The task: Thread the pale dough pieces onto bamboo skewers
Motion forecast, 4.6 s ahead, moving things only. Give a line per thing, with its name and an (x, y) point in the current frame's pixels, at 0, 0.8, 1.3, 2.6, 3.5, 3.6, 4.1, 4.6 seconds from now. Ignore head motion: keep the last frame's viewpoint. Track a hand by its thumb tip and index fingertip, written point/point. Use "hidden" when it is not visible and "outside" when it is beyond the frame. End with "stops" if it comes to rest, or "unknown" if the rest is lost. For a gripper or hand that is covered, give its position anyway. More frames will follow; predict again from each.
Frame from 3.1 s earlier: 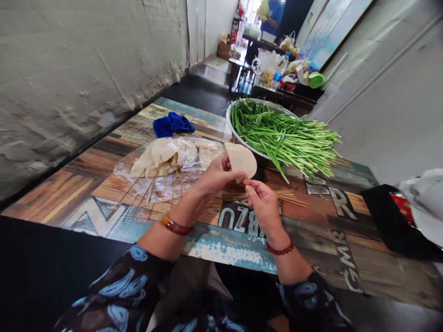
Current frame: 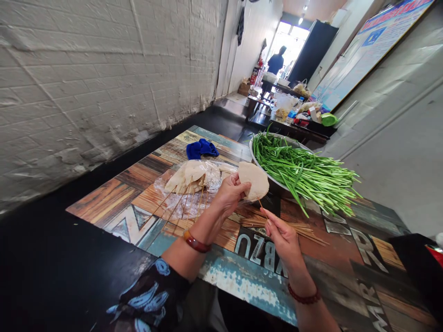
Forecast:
left hand: (257, 185)/(254, 173) (256, 185)/(255, 176) (255, 180)/(252, 174) (253, 181)/(246, 171) (249, 177)/(246, 171) (249, 177)/(246, 172) (251, 179)/(249, 174) (255, 181)/(250, 173)

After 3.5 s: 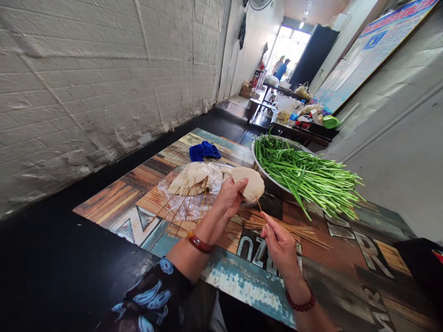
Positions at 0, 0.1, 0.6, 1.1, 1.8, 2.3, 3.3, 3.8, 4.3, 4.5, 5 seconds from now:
pale flat dough piece: (249, 184) (249, 183) (251, 184) (255, 185) (256, 186) (257, 186) (256, 185) (257, 186) (259, 190) stops
left hand: (252, 179)/(249, 174) (252, 179)/(249, 174) (254, 182)/(252, 176) (258, 183)/(253, 176) (257, 182)/(256, 179) (257, 185)/(255, 181) (260, 186)/(255, 179) (260, 187)/(256, 179) (257, 178)/(253, 179) (257, 179)/(254, 182) (257, 180)/(255, 184)
right hand: (267, 227)/(261, 212) (267, 227)/(261, 213) (268, 225)/(262, 212) (267, 223)/(261, 210) (269, 224)/(262, 213) (270, 222)/(262, 212) (269, 212)/(259, 206) stops

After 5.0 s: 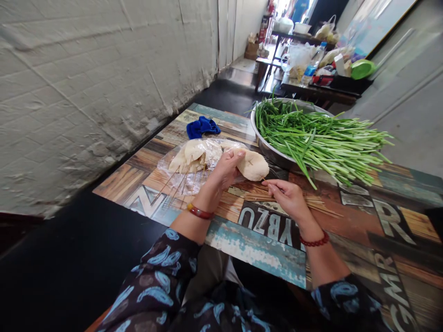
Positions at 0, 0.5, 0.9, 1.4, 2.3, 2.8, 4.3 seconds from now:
left hand: (250, 152)/(250, 156) (247, 156)/(251, 155) (250, 155)/(253, 156) (243, 158)/(250, 157) (253, 159)/(256, 158) (253, 161)/(255, 161) (250, 153)/(257, 155)

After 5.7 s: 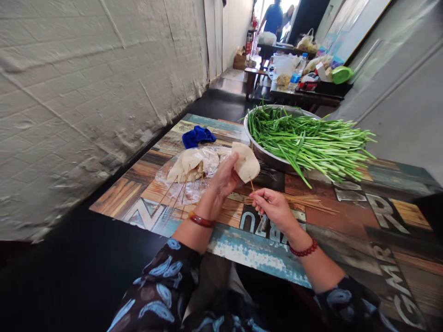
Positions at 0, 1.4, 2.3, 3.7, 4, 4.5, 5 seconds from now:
pale flat dough piece: (246, 162) (258, 156) (250, 158) (186, 185) (193, 173) (195, 163) (190, 167)
bamboo skewer: (253, 189) (264, 192) (258, 189) (202, 222) (208, 209) (200, 188) (193, 189)
clear plastic bag of dough pieces: (193, 172) (193, 172) (193, 172) (212, 172) stops
left hand: (242, 152)/(246, 153) (234, 148)/(252, 154) (255, 166)/(255, 163) (195, 141)/(196, 148) (194, 139)/(194, 146) (194, 142)/(195, 149) (196, 139)/(197, 145)
right hand: (251, 195)/(250, 198) (261, 189)/(257, 190) (257, 199)/(254, 197) (197, 231)/(197, 228) (198, 212)/(202, 209) (194, 190)/(195, 186) (186, 203)/(188, 194)

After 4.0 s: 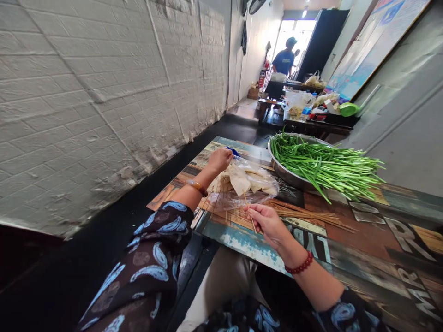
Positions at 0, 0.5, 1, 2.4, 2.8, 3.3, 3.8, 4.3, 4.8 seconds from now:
bamboo skewer: (250, 209) (238, 195) (235, 194) hidden hidden hidden hidden hidden hidden
left hand: (232, 156)/(231, 161) (232, 158)/(230, 164) (234, 156)/(233, 161) (262, 185)/(263, 185) (250, 195)/(251, 194) (266, 185)/(266, 182) (285, 202)/(282, 200) (289, 209)/(287, 209) (280, 211)/(278, 210)
right hand: (245, 209)/(243, 210) (233, 195)/(233, 193) (230, 204)/(230, 198) (299, 196)/(290, 190) (305, 198)/(295, 195) (301, 204)/(295, 204) (298, 205)/(293, 207) (295, 209)/(290, 211) (294, 211)/(293, 213)

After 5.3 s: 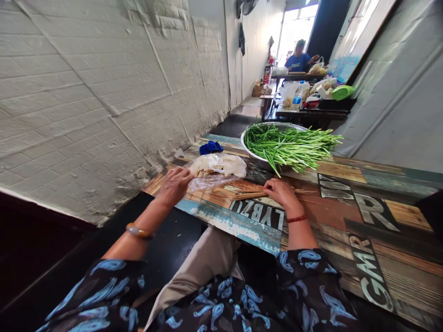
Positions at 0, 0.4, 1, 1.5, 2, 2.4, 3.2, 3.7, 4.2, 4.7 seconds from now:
clear plastic bag of dough pieces: (215, 171) (215, 171) (213, 170) (211, 169) (208, 168) stops
bamboo skewer: hidden (241, 184) (241, 188) (253, 175) (247, 171) (247, 172) (243, 174) (243, 172) (244, 178) (234, 192)
small pale dough piece: hidden hidden hidden hidden hidden hidden hidden hidden (226, 171) (207, 182)
left hand: (189, 182)/(194, 184) (205, 191)/(209, 192) (223, 180)/(227, 181) (225, 164)/(226, 162) (230, 160)/(231, 154) (228, 161)/(228, 155) (228, 162)/(232, 161) (229, 163)/(231, 159) (220, 170)/(227, 167) (200, 183)/(207, 177)
right hand: (266, 190)/(264, 192) (250, 186)/(245, 186) (247, 192)/(240, 190) (255, 181)/(251, 176) (252, 178)/(246, 172) (251, 179)/(244, 173) (247, 181)/(241, 175) (247, 181)/(241, 175) (247, 184)/(242, 179) (235, 195)/(237, 199)

